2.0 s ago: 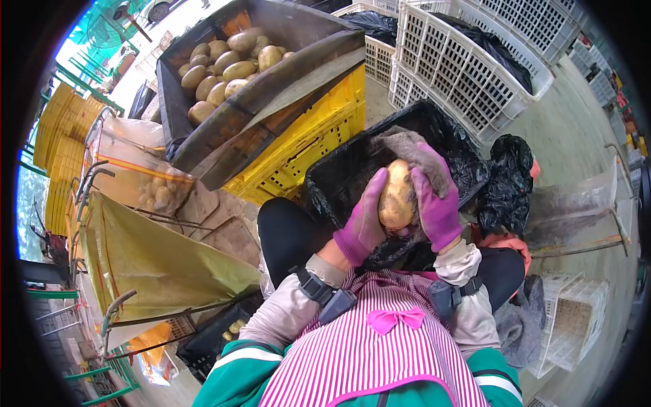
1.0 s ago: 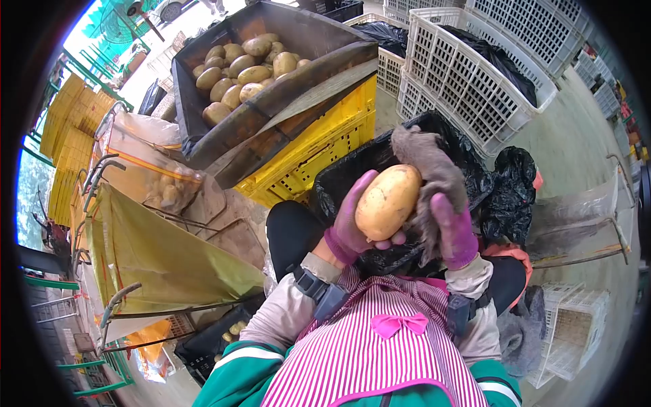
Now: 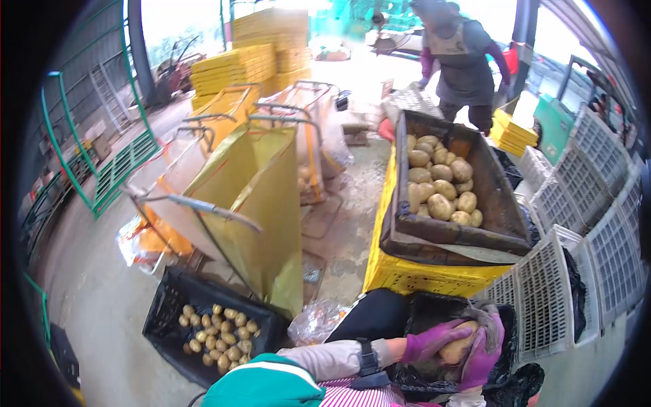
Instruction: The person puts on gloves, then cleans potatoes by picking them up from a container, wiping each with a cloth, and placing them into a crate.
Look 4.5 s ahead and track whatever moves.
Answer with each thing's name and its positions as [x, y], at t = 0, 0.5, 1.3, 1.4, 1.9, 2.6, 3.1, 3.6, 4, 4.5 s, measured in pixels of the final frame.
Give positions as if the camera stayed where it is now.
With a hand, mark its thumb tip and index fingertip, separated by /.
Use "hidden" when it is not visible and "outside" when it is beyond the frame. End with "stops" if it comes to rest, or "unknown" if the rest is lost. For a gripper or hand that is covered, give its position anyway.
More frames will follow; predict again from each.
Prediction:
large oblong potato: [458, 343] [442, 317] [441, 268] [414, 203] [413, 200] stops
gray wiping cloth: [486, 324] [480, 341] [487, 349] [491, 348] [498, 349] [549, 347] [479, 336] [486, 330] [491, 324] [500, 315]
left hand: [469, 335]/[478, 327] [448, 307]/[466, 323] [448, 252]/[472, 262] [410, 175]/[441, 187] [449, 168]/[454, 174] [507, 308]/[505, 310] [495, 302]/[493, 299] [491, 303]/[488, 293] [490, 306]/[485, 306] [421, 304]/[409, 303]
right hand: [481, 332]/[492, 317] [478, 345]/[498, 330] [481, 357]/[504, 342] [488, 356]/[508, 342] [494, 359]/[516, 344] [546, 351]/[564, 339] [477, 338]/[477, 334] [454, 331]/[458, 328] [462, 328]/[463, 327] [512, 307]/[509, 303]

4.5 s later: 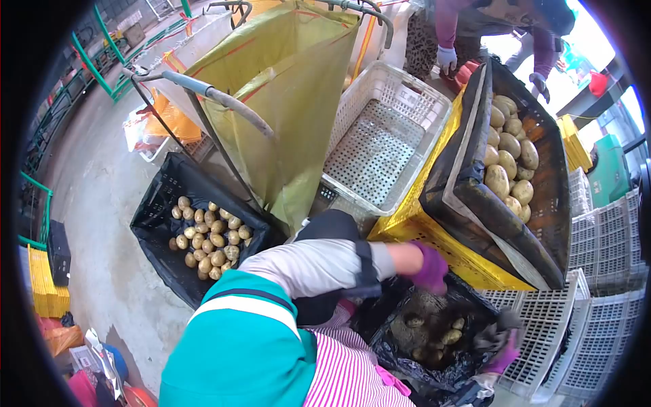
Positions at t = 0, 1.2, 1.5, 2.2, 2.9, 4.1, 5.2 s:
gray wiping cloth: [498, 332] [528, 371] [486, 343] [502, 357] [519, 372] [509, 355] [508, 366]
round speckled potato: hidden hidden hidden hidden [509, 337] [508, 346] [511, 351]
empty white plastic crate: [381, 137] [397, 154] [400, 203] stops
left hand: [441, 291]/[427, 280] [366, 205]/[363, 190] [491, 335]/[495, 327] [489, 340]/[491, 326] [515, 323]/[515, 337] [504, 351]/[515, 340] [502, 367]/[522, 343]
right hand: [512, 331]/[512, 324] [535, 379]/[541, 375] [489, 343]/[492, 337] [461, 316]/[458, 309] [523, 379]/[527, 371] [510, 351]/[524, 346] [514, 361]/[527, 355]

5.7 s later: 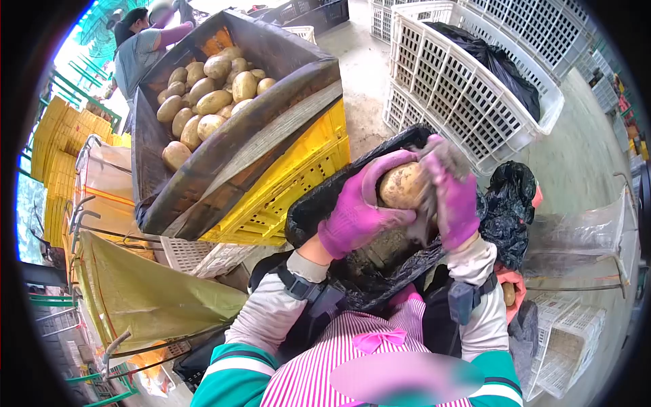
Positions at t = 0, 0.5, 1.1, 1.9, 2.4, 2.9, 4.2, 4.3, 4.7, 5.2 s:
gray wiping cloth: [437, 178] [451, 179] [444, 179] [426, 252] [464, 263] [463, 186] hidden hidden hidden [397, 201]
round speckled potato: [403, 186] [408, 177] [404, 178] [310, 238] [47, 245] hidden hidden hidden hidden hidden
left hand: [417, 221]/[409, 156] [411, 210]/[408, 152] [414, 204]/[406, 156] [297, 247]/[305, 191] [43, 195]/[34, 199] [362, 226]/[367, 196] [350, 209]/[351, 185] [351, 208]/[352, 183] [353, 211]/[355, 182] [335, 203]/[337, 182]
right hand: [434, 159]/[431, 144] [456, 160]/[443, 143] [441, 167]/[440, 144] [446, 231]/[453, 197] [419, 235]/[429, 197] [449, 179]/[456, 156] [401, 197]/[412, 189] [401, 196]/[412, 188] [398, 201]/[406, 193] [398, 199]/[392, 192]

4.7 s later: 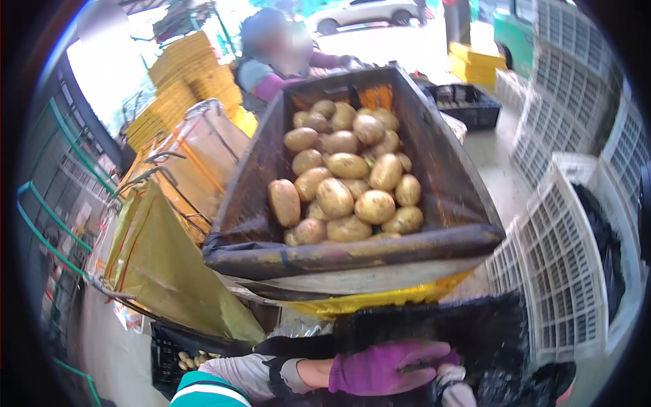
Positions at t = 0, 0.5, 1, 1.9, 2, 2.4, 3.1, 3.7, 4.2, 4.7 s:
gray wiping cloth: hidden [459, 349] [506, 397] [508, 372] [511, 380] [502, 379] [458, 383] [502, 376] [485, 399] [506, 369]
large oval potato: hidden hidden [470, 367] [462, 359] [465, 353] [462, 347] [444, 343] [450, 344] [442, 361] [458, 366]
left hand: [431, 377]/[448, 348] [420, 359]/[433, 338] [454, 367]/[478, 370] [466, 401]/[488, 359] [467, 394]/[485, 355] [466, 379]/[485, 340] [461, 377]/[483, 336] [462, 339]/[489, 351] [458, 380]/[480, 359] outside/[483, 355]
right hand: [457, 341]/[468, 336] [461, 348]/[460, 338] [530, 391]/[521, 365] [505, 360]/[505, 348] [508, 366]/[514, 352] [506, 374]/[508, 358] [444, 374]/[481, 354] [511, 354]/[528, 338] [493, 386]/[508, 366] [500, 369]/[511, 353]

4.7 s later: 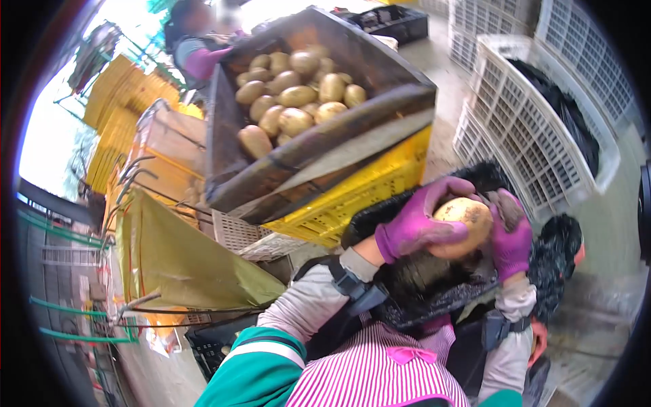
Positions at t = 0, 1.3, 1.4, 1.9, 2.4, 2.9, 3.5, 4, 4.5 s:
gray wiping cloth: [500, 209] [521, 209] [542, 217] [530, 197] [524, 196] [569, 215] [553, 213] [541, 211] [539, 213]
large oval potato: [460, 227] [352, 94] stops
left hand: [462, 235]/[467, 187] [490, 217]/[510, 222] [474, 215]/[497, 226] [524, 262]/[525, 238] [518, 241]/[517, 234] [468, 329]/[485, 309] unknown
right hand: [495, 209]/[498, 194] [533, 192]/[527, 187] [558, 195]/[542, 196] [529, 188]/[532, 183] [523, 189]/[522, 185] [564, 207]/[563, 205] [545, 206]/[546, 203] stops

